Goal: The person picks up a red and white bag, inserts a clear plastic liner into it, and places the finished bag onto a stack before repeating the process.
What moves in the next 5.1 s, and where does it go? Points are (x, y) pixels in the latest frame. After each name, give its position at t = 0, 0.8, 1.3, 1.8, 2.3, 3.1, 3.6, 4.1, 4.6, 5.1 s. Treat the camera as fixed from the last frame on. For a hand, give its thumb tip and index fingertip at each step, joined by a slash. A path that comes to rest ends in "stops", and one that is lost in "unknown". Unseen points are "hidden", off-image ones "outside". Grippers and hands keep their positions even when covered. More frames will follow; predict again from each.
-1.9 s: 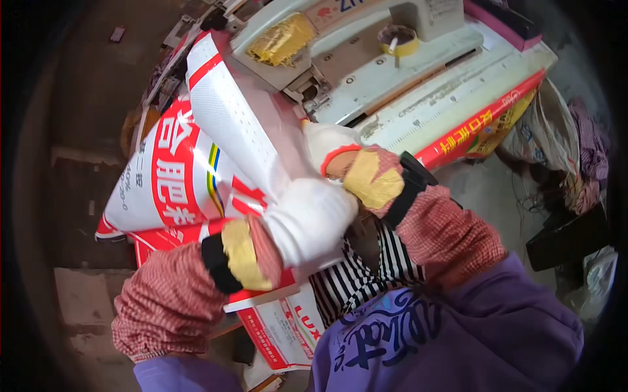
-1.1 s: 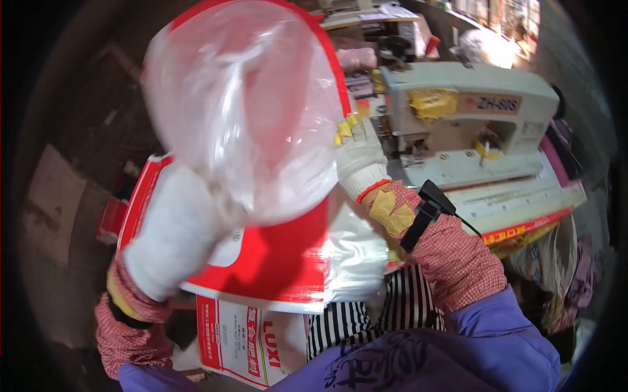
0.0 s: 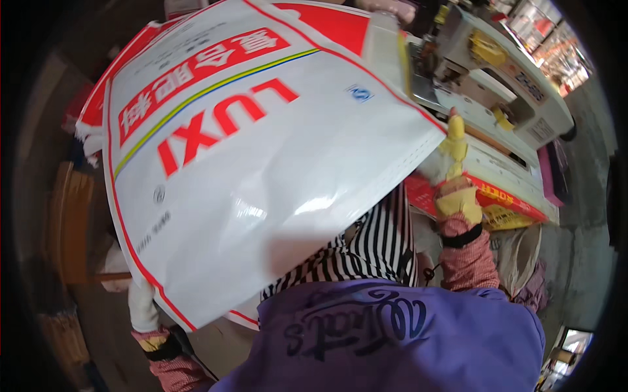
red and white LUXI bag with clear liner: (240, 152) (198, 249) (208, 239) stops
red and white LUXI bag with clear liner: (329, 27) (329, 27) (329, 27) (270, 71) (280, 64) (256, 57) (257, 60) (259, 91) (241, 109) (246, 78)
left hand: (150, 272)/(163, 257) (227, 335)/(232, 334) (225, 312)/(221, 315) (345, 168)/(343, 154) (359, 136)/(354, 130) (289, 47)/(284, 55) (256, 195)/(262, 184) (347, 85)/(369, 64) (371, 31)/(370, 27) outside
right hand: (449, 114)/(409, 107) (251, 183)/(259, 191) (276, 197)/(273, 199) (330, 226)/(327, 231) (384, 109)/(376, 131) (363, 112)/(370, 114) (284, 129)/(276, 126) (345, 47)/(353, 34) (303, 81)/(311, 71) (271, 127)/(267, 112)

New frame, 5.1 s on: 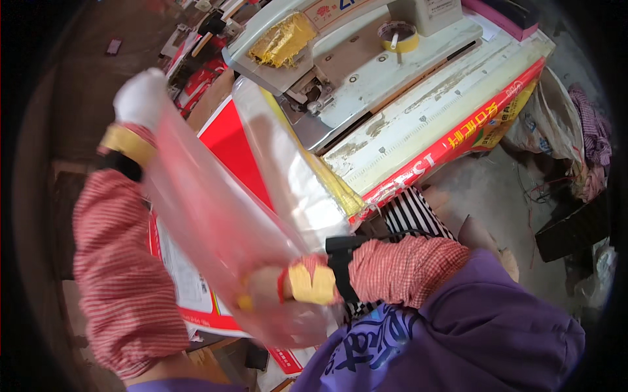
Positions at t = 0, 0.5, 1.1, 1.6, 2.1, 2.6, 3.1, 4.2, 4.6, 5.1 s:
red and white LUXI bag with clear liner: (221, 250) (252, 244) (265, 251) (269, 262) (306, 251) (303, 246) (284, 193) (232, 176) (245, 167) (212, 144)
left hand: (157, 84)/(155, 89) (131, 69)/(128, 80) (169, 61)/(165, 67) (221, 75)/(212, 72) (275, 103)/(280, 98) (291, 117)/(293, 114) (243, 38)/(243, 36) (253, 234)/(206, 214) (385, 299)/(381, 294) (260, 208)/(242, 189)
right hand: (252, 283)/(245, 272) (369, 198)/(372, 181) (352, 213)/(352, 204) (320, 233)/(314, 222) (405, 230)/(400, 215) (412, 255)/(408, 229) (341, 156)/(350, 155) (314, 112)/(308, 106) (346, 187)/(346, 183) (356, 147)/(357, 144)

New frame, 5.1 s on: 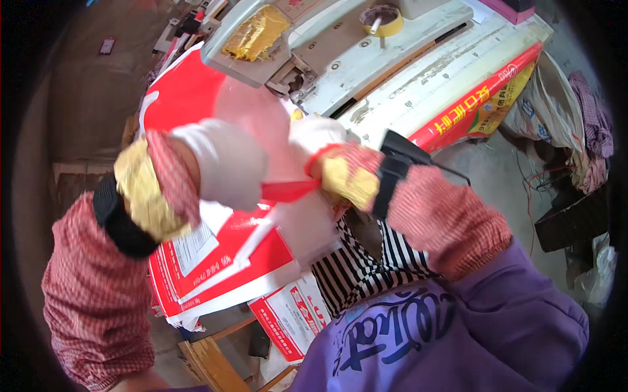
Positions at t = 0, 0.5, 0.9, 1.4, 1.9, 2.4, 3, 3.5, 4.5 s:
red and white LUXI bag with clear liner: (211, 132) (214, 162) (237, 132) (217, 120) (210, 161) (217, 173) (205, 129) (207, 143) (211, 139)
left hand: (249, 194)/(233, 176) (317, 296)/(312, 289) (217, 176)/(205, 158) (251, 228)/(238, 204) (324, 285)/(323, 279) (325, 287)/(326, 282) (287, 235)/(282, 212) (351, 227)/(335, 225) (332, 255)/(340, 236)
right hand: (351, 134)/(352, 130) (314, 130)/(317, 114) (309, 137)/(315, 124) (322, 128)/(327, 128) (329, 242)/(319, 229) (311, 121)/(320, 102) (311, 180)/(298, 184) (296, 188)/(283, 191) (299, 180)/(296, 175)

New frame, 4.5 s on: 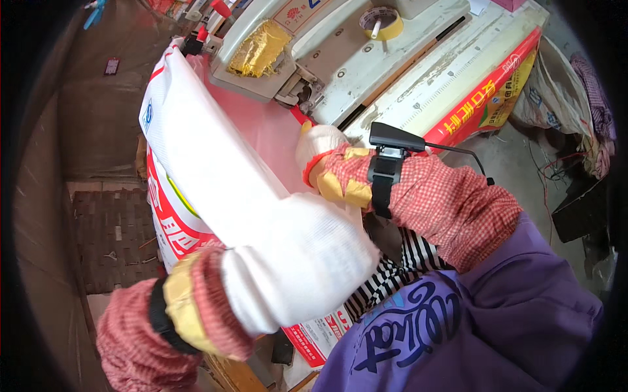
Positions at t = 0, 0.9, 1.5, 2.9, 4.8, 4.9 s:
red and white LUXI bag with clear liner: (216, 162) (136, 182) (214, 276) (237, 349) (283, 367) (283, 367)
left hand: (345, 269)/(351, 250) (224, 262)/(225, 260) (160, 345)/(147, 337) (328, 346)/(335, 336) (305, 317)/(292, 316) (306, 281)/(291, 277)
right hand: (308, 192)/(305, 188) (274, 137)/(262, 124) (237, 359)/(261, 367) (347, 189)/(334, 193) (353, 295)/(344, 288) (353, 291)/(350, 284)

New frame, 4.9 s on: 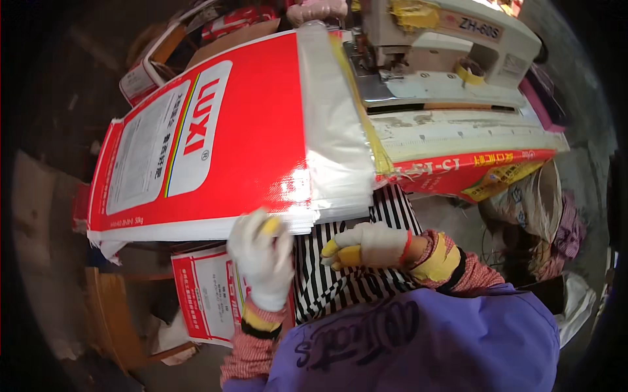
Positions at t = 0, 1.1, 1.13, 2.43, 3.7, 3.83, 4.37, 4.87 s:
red and white LUXI bag with clear liner: (211, 137) (218, 125) (219, 124) (202, 130) (220, 148) (230, 167) (228, 176) (231, 162)
left hand: (284, 230)/(274, 216) (301, 175)/(298, 171) (300, 180)/(296, 176) (236, 224)/(230, 218) (287, 246)/(290, 234) (300, 81)/(312, 60) (290, 78)/(284, 80) outside
right hand: (336, 262)/(327, 256) (311, 114)/(321, 130) (312, 118)/(323, 132) (273, 249)/(264, 248) (249, 99)/(269, 92) (242, 128)/(251, 95) (243, 177)/(239, 137) (223, 211)/(212, 193)

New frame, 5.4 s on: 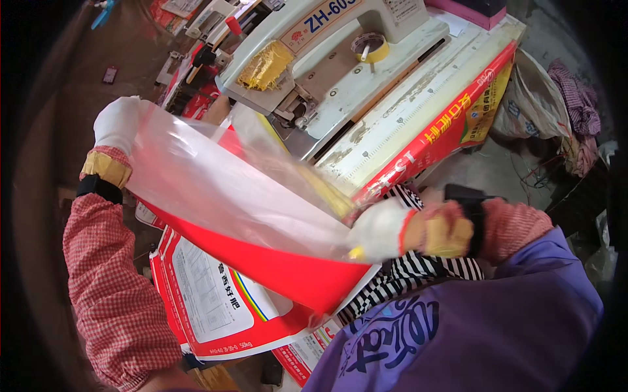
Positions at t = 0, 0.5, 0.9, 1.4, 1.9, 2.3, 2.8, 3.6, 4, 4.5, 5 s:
red and white LUXI bag with clear liner: (245, 250) (259, 253) (260, 250) (302, 240) (304, 235) (303, 219) (274, 202) (240, 200) (253, 189) (260, 197) (232, 158)
left hand: (141, 102)/(135, 112) (164, 102)/(160, 104) (165, 93)/(164, 99) (265, 131)/(268, 125) (273, 131)/(276, 129) (272, 118)/(270, 114) (234, 114)/(229, 112) (285, 210)/(264, 210) (301, 281)/(286, 270) (380, 296)/(372, 288) (317, 234)/(306, 229)
right hand: (369, 229)/(381, 226) (319, 202)/(317, 159) (302, 220)/(314, 213) (381, 241)/(375, 234) (399, 238)/(394, 229) (380, 218)/(375, 209) (307, 146)/(307, 147) (292, 119)/(283, 114) (329, 155)/(321, 146) (325, 193)/(326, 187) (295, 168)/(299, 160)

